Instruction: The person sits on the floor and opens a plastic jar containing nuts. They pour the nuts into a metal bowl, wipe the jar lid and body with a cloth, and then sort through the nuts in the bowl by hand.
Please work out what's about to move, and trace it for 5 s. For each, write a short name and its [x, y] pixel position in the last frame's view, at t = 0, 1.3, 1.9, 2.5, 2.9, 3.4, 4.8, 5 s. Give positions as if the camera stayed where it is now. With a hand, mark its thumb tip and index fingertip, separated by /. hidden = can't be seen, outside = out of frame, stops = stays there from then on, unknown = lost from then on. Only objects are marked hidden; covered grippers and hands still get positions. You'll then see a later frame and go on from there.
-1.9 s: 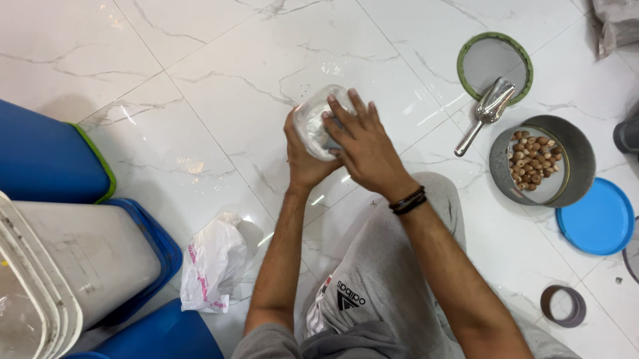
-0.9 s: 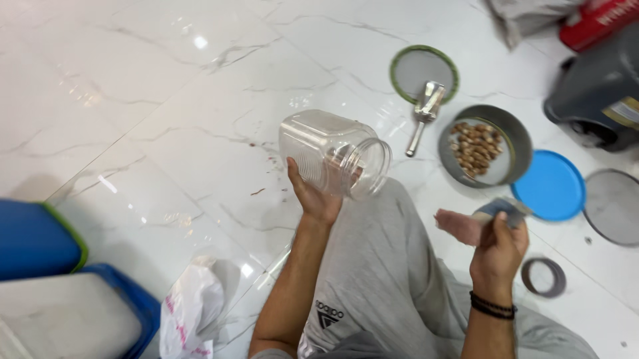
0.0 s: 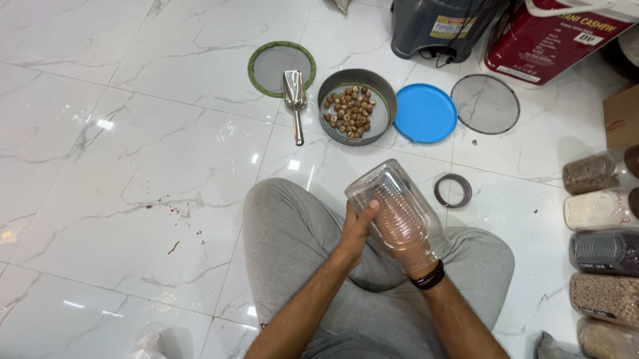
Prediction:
clear plastic jar: [394, 209] [404, 213] [419, 221] [417, 220] [416, 219] [382, 192] [463, 147] [463, 147]
blue-grey and pink cloth: [384, 197] [379, 191] [398, 197] [392, 202] [410, 192] [394, 225] [475, 153] [419, 166]
left hand: [373, 202]/[367, 178] [377, 205]/[374, 190] [405, 219]/[384, 195] [406, 214]/[384, 184] [402, 206]/[382, 181] [366, 178]/[360, 171] [346, 132]/[325, 140] [354, 135]/[330, 137]
right hand: [375, 214]/[380, 194] [374, 223]/[366, 198] [423, 206]/[416, 187] [394, 229]/[392, 213] [397, 231]/[397, 207] [398, 252]/[382, 228] [470, 184]/[469, 170] [423, 196]/[416, 183]

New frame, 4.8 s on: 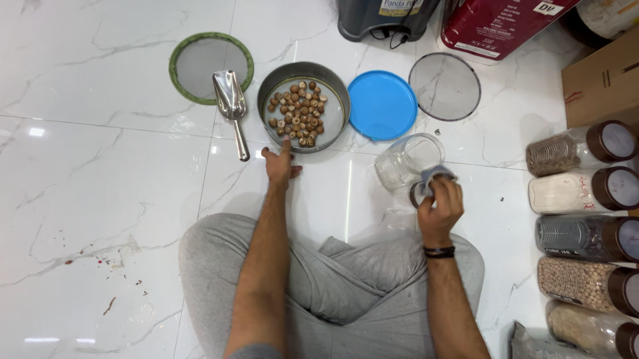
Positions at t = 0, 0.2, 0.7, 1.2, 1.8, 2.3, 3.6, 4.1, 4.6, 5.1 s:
blue-grey and pink cloth: [434, 182] [372, 194] [398, 177] [375, 218] stops
grey metal sieve bowl of nuts: [304, 107] [307, 107] [303, 127] [346, 177] [368, 196] [349, 195] [354, 220] [355, 219] [352, 215] [359, 198]
left hand: [288, 140]/[266, 149] [298, 141]/[272, 144] [290, 155]/[277, 152] [299, 206]/[292, 184] [315, 192]/[309, 176] [293, 179]/[298, 173] [305, 206]/[311, 183] [307, 203]/[312, 182] [306, 201]/[309, 178] [295, 182]/[304, 180]
right hand: [431, 194]/[429, 179] [382, 210]/[373, 197] [405, 189]/[398, 173] [412, 194]/[402, 179] [415, 190]/[402, 187] [398, 204]/[400, 189] [340, 253]/[333, 240] [353, 246]/[344, 218] [409, 214]/[407, 204] [409, 205]/[401, 193]

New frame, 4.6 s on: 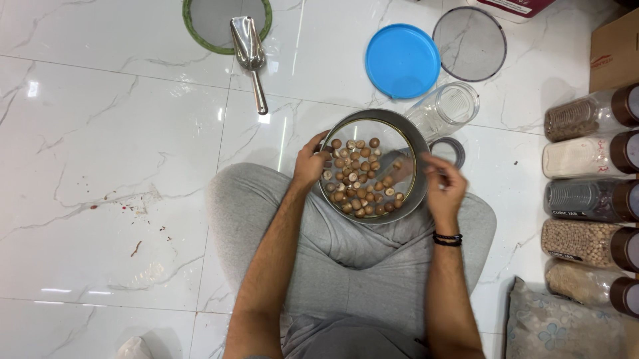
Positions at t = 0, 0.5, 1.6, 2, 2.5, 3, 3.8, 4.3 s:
grey metal sieve bowl of nuts: [373, 167] [380, 151] [382, 149] [370, 149] [371, 151] [371, 156] [372, 169] [370, 171]
left hand: [327, 155]/[329, 132] [318, 133]/[324, 134] [314, 131]/[323, 134] [310, 128]/[320, 132] [316, 133]/[319, 136] [323, 146]/[318, 136] [324, 153]/[324, 145] [324, 157]/[325, 148]
right hand: [429, 169]/[427, 159] [427, 161]/[419, 151] [434, 160]/[424, 151] [427, 165]/[422, 152] [422, 171]/[424, 158] [414, 176]/[418, 163] [340, 201]/[333, 183] [356, 171]/[359, 138]

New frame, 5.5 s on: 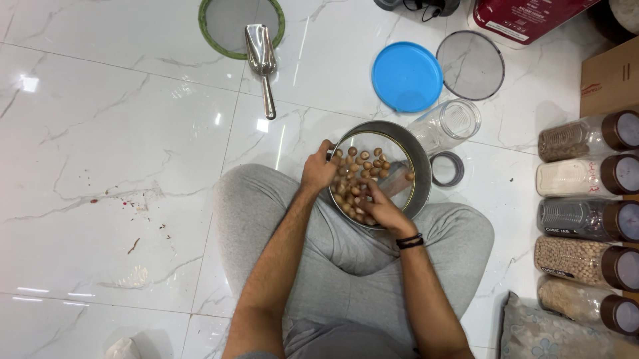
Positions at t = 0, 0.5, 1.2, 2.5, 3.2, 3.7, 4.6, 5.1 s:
right hand: [356, 200]/[355, 178] [368, 168]/[383, 146] [379, 192]/[378, 166] [373, 200]/[382, 195] [373, 173]/[393, 145] [352, 208]/[348, 184] [356, 191]/[356, 168] [374, 157]/[396, 135]

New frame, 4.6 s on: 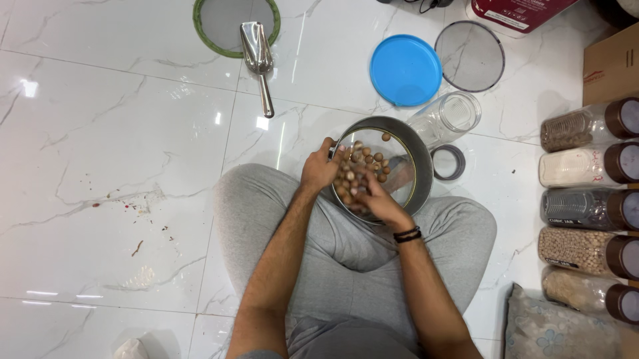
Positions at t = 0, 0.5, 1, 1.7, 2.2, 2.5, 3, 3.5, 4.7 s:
grey metal sieve bowl of nuts: [380, 170] [380, 172] [383, 171] [369, 160] [374, 155] [377, 157] [374, 151] [401, 155] [391, 153]
left hand: [342, 147]/[334, 147] [345, 149]/[337, 148] [343, 148]/[337, 148] [328, 138]/[321, 141] [324, 138]/[326, 142] [320, 133]/[327, 140] [322, 133]/[322, 137] [336, 143]/[339, 149] [332, 142]/[330, 144]
right hand: [356, 193]/[355, 170] [373, 158]/[395, 135] [352, 198]/[342, 183] [418, 170]/[414, 163] [420, 176]/[432, 155] [425, 175]/[430, 157] [418, 174]/[428, 156] [450, 164]/[438, 153] [437, 167]/[432, 156]

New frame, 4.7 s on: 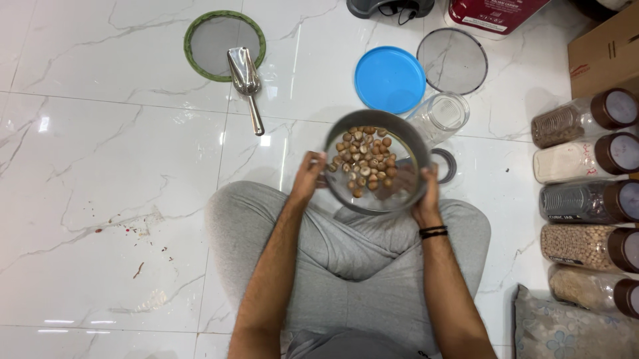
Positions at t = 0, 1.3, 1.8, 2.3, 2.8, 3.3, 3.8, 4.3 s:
grey metal sieve bowl of nuts: [377, 162] [361, 162] [363, 161] [364, 161] [362, 160] [362, 164] [390, 166] [365, 169]
left hand: [318, 154]/[318, 156] [321, 165]/[312, 156] [321, 167]/[314, 154] [321, 169]/[313, 155] [321, 166]/[313, 156] [321, 156]/[316, 154] [327, 155]/[331, 159] [325, 158]/[316, 157]
right hand: [422, 172]/[419, 161] [408, 170]/[404, 159] [409, 171]/[407, 160] [412, 170]/[409, 160] [410, 170]/[408, 159] [413, 173]/[412, 161] [443, 166]/[420, 158] [412, 174]/[415, 163]

